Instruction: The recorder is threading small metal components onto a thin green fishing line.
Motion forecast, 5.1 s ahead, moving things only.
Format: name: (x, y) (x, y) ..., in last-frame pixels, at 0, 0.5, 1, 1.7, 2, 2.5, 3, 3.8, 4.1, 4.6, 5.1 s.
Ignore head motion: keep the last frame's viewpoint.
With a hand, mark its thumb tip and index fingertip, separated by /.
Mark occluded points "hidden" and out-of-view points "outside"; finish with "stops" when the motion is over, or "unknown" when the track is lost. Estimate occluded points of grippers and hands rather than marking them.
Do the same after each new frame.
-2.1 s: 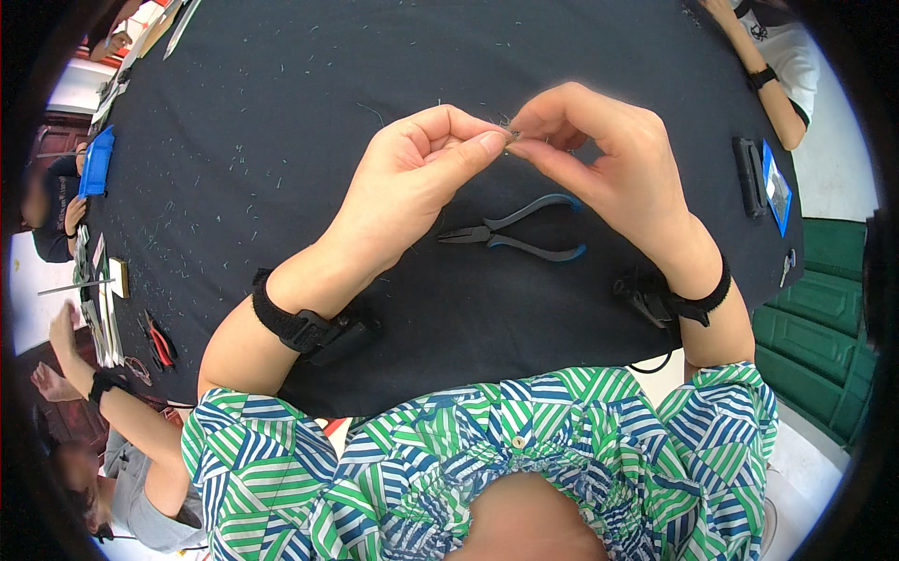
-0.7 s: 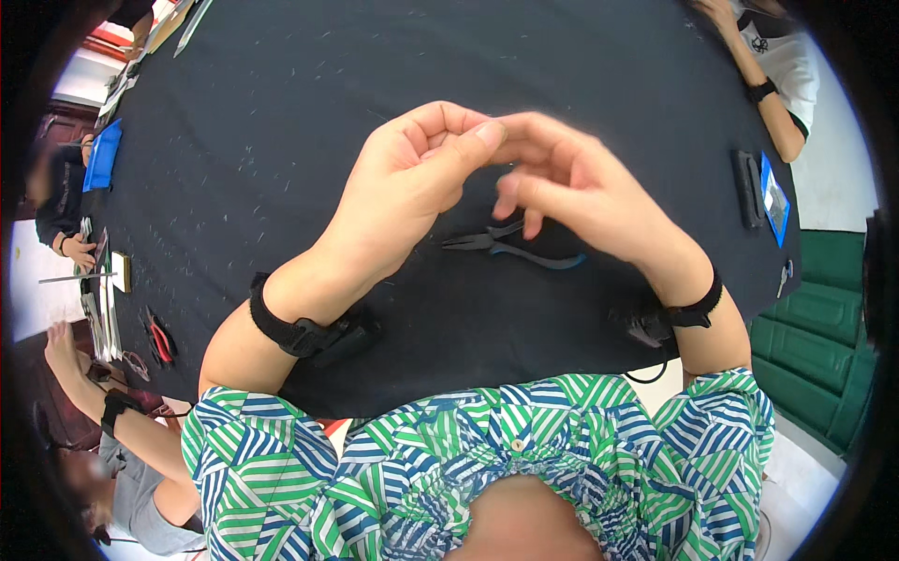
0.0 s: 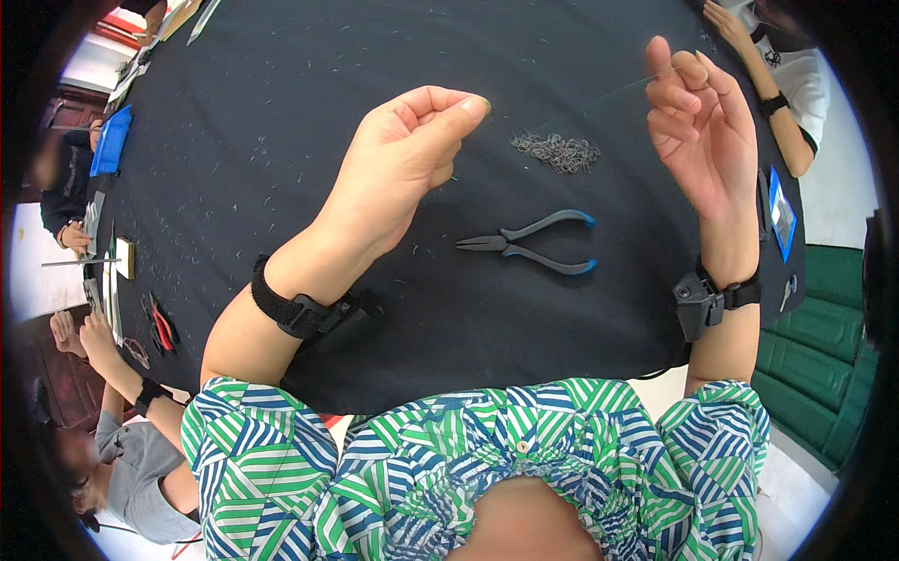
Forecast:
thin green fishing line: (587, 101) (504, 164) (529, 152) (536, 156) (536, 159) (537, 164) (537, 168) (517, 177) (518, 169) stops
small metal hook with yellow-green piece: (487, 104) (508, 129) (520, 148) (531, 162) (532, 163) (534, 167) (534, 168) (520, 160) (524, 154) (524, 155) (520, 166)
left hand: (475, 104)/(484, 113) (502, 127)/(503, 131) (515, 152)/(515, 154) (523, 167)/(522, 169) (523, 167)/(522, 169) (527, 172)/(527, 170) (526, 173)/(526, 172) (514, 163)/(508, 173) (516, 156)/(511, 166) (515, 158)/(512, 166) (513, 171)/(500, 172)
right hand: (703, 62)/(702, 86) (600, 116)/(580, 78) (572, 140)/(559, 132) (555, 152)/(556, 146) (554, 159)/(558, 151) (558, 165)/(563, 158) (560, 174)/(562, 162) (527, 186)/(538, 158) (538, 175)/(544, 154) (547, 167)/(551, 156) (544, 174)/(547, 163)

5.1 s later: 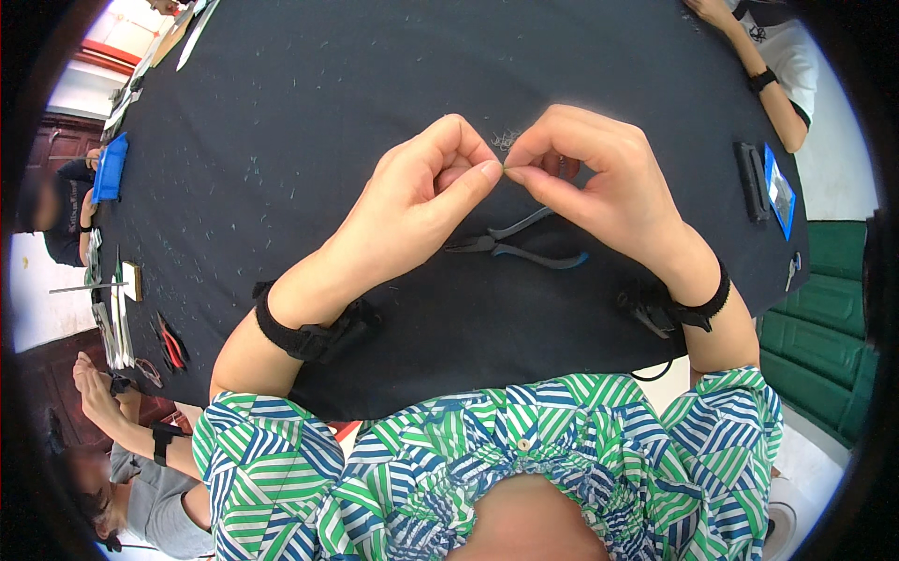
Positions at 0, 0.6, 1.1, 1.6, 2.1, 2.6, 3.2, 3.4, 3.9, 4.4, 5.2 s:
thin green fishing line: (503, 170) (497, 162) (474, 169) (476, 165) (498, 167) (470, 152) (462, 156) (461, 149) (477, 138) (485, 145) (455, 204)
small metal hook with yellow-green piece: (501, 167) (493, 163) (480, 136) (475, 136) (499, 166) (460, 121) (455, 112) (449, 109) (456, 116) (472, 132) (430, 99)
left hand: (495, 173)/(483, 175) (489, 167)/(477, 171) (471, 138)/(469, 148) (473, 140)/(463, 146) (489, 174)/(476, 176) (452, 125)/(451, 132) (442, 113)/(448, 116) (439, 110)/(448, 113) (444, 114)/(454, 124) (463, 129)/(469, 140) (413, 97)/(427, 107)
right hand: (525, 174)/(528, 162) (517, 156)/(511, 155) (492, 173)/(491, 176) (498, 179)/(502, 163) (493, 143)/(487, 143) (496, 182)/(501, 174) (487, 186)/(489, 181) (489, 179)/(494, 176) (510, 146)/(511, 133) (510, 133)/(512, 129) (512, 123)/(511, 108)

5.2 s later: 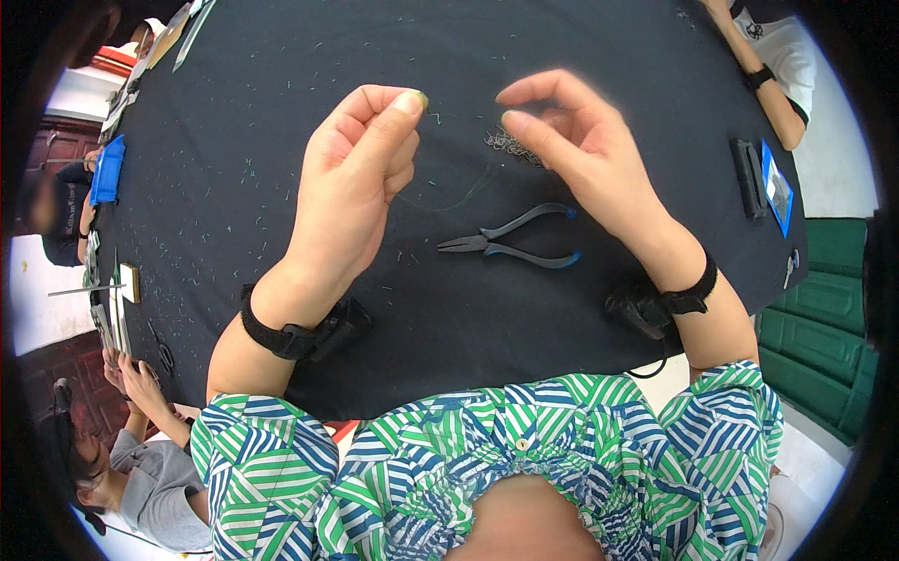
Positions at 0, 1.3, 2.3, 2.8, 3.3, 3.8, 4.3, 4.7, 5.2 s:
thin green fishing line: (449, 205) (460, 157) (480, 151) (473, 155) (460, 160) (485, 150) (474, 157) (463, 165) (490, 152)
small metal hook with yellow-green piece: (424, 100) (456, 127) (478, 148) (473, 136) (461, 126) (485, 158) (473, 138) (468, 135) (490, 153)
left hand: (406, 98)/(421, 107) (441, 131)/(448, 136) (470, 161)/(460, 164) (468, 150)/(454, 155) (452, 132)/(449, 133) (475, 165)/(466, 165) (467, 152)/(456, 153) (457, 144)/(452, 144) (472, 162)/(471, 155)
right hand: (506, 123)/(506, 107) (474, 168)/(481, 175) (496, 152)/(495, 132) (485, 137)/(488, 146) (478, 184)/(488, 180) (495, 137)/(494, 126) (478, 151)/(482, 159) (484, 185)/(490, 174) (489, 139)/(487, 142)

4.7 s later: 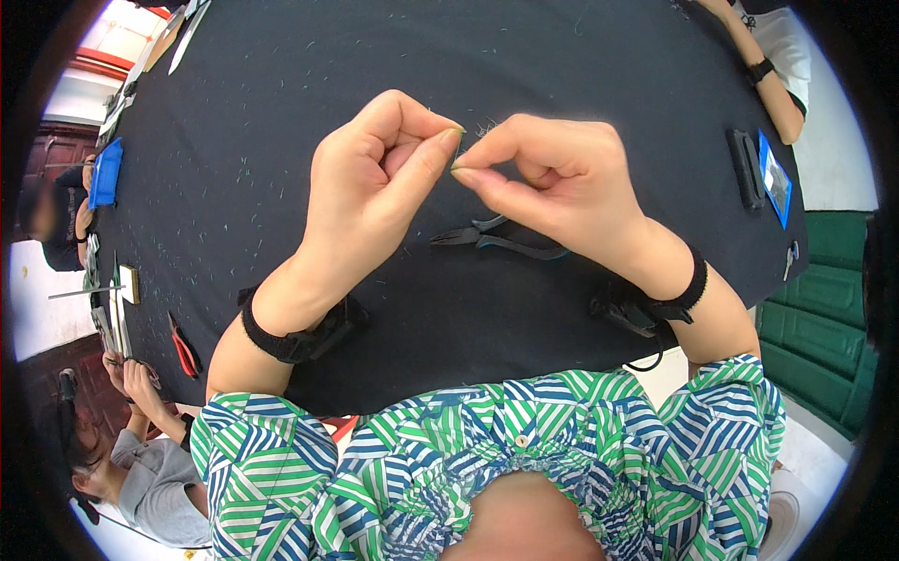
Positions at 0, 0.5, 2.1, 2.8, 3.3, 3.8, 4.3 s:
thin green fishing line: (455, 160) (482, 147) (464, 133) (463, 144) (463, 142) (441, 144) (450, 134)
small metal hook with yellow-green piece: (459, 130) (482, 148) (457, 117) (459, 120) (456, 120) (426, 98) (443, 107)
left hand: (449, 139)/(444, 139) (464, 158)/(463, 151) (443, 116)/(456, 121) (446, 123)/(457, 125) (443, 121)/(455, 124) (412, 100)/(431, 102) (427, 112)/(441, 108)
right hand: (476, 180)/(482, 169) (481, 134)/(480, 136) (485, 143)/(486, 138) (488, 156)/(489, 140) (488, 155)/(490, 143) (473, 202)/(484, 190) (472, 144)/(457, 137)

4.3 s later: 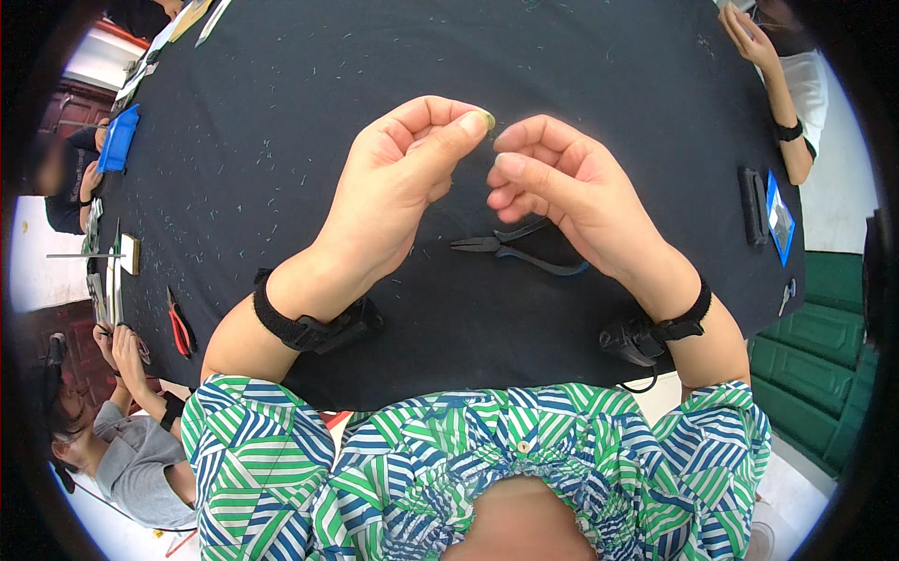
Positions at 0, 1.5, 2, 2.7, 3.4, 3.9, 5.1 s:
thin green fishing line: (492, 146) (486, 144) (507, 151) (493, 148) (518, 152) (499, 157) (502, 140)
small metal hook with yellow-green piece: (489, 119) (484, 118) (507, 148) (496, 130) (516, 159) (501, 141) (494, 123)
left hand: (475, 122)/(485, 119) (470, 121)/(479, 117) (498, 159)/(492, 155) (484, 142)/(484, 136) (498, 169)/(500, 159) (489, 149)/(488, 142) (480, 126)/(488, 125)
right hand: (513, 159)/(494, 149) (503, 168)/(507, 158) (529, 153)/(530, 138) (500, 164)/(501, 167) (531, 144)/(530, 133) (505, 160)/(498, 165) (518, 157)/(524, 148)

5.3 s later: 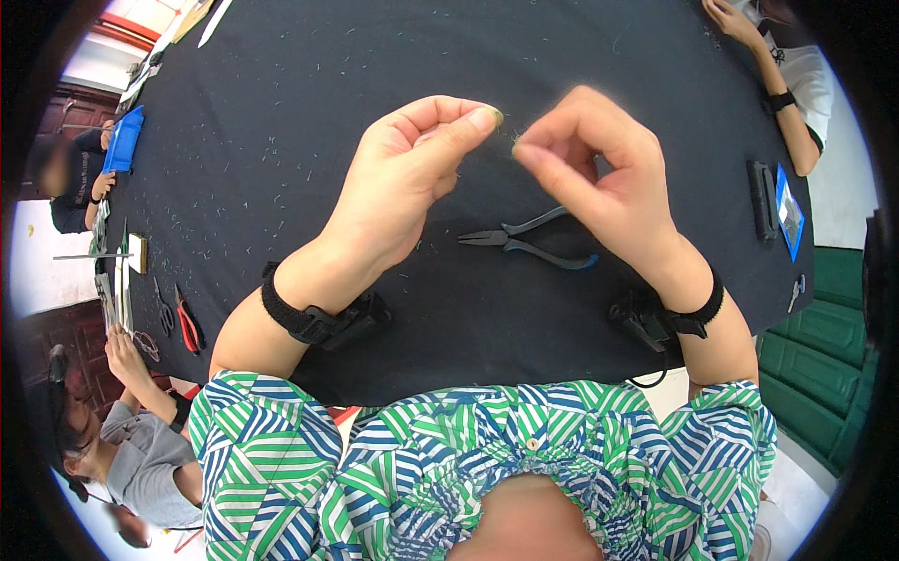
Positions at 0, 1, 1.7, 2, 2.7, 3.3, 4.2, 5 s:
gray pliers with blue-tipped handles: (530, 237) (530, 237) (530, 237) (530, 237) (530, 237) (530, 237) (567, 127) (566, 130)
thin green fishing line: (508, 139) (506, 137) (519, 138) (524, 142) (479, 141) (470, 112) (468, 93) (474, 82)
small metal hook with yellow-green piece: (499, 115) (494, 107) (516, 135) (525, 148) (477, 93) (468, 84) (460, 83) (461, 87)
left hand: (484, 118)/(491, 117) (480, 114)/(490, 108) (501, 143)/(506, 136) (503, 158)/(506, 154) (465, 100)/(473, 94) (457, 88)/(466, 87) (453, 87)/(452, 92) (453, 93)/(447, 99)
right hand: (529, 166)/(535, 155) (517, 156)/(514, 156) (535, 146)/(541, 133) (539, 143)/(542, 129) (504, 210)/(505, 207) (571, 261)/(578, 233) (594, 196)/(629, 178) (589, 179)/(625, 166)

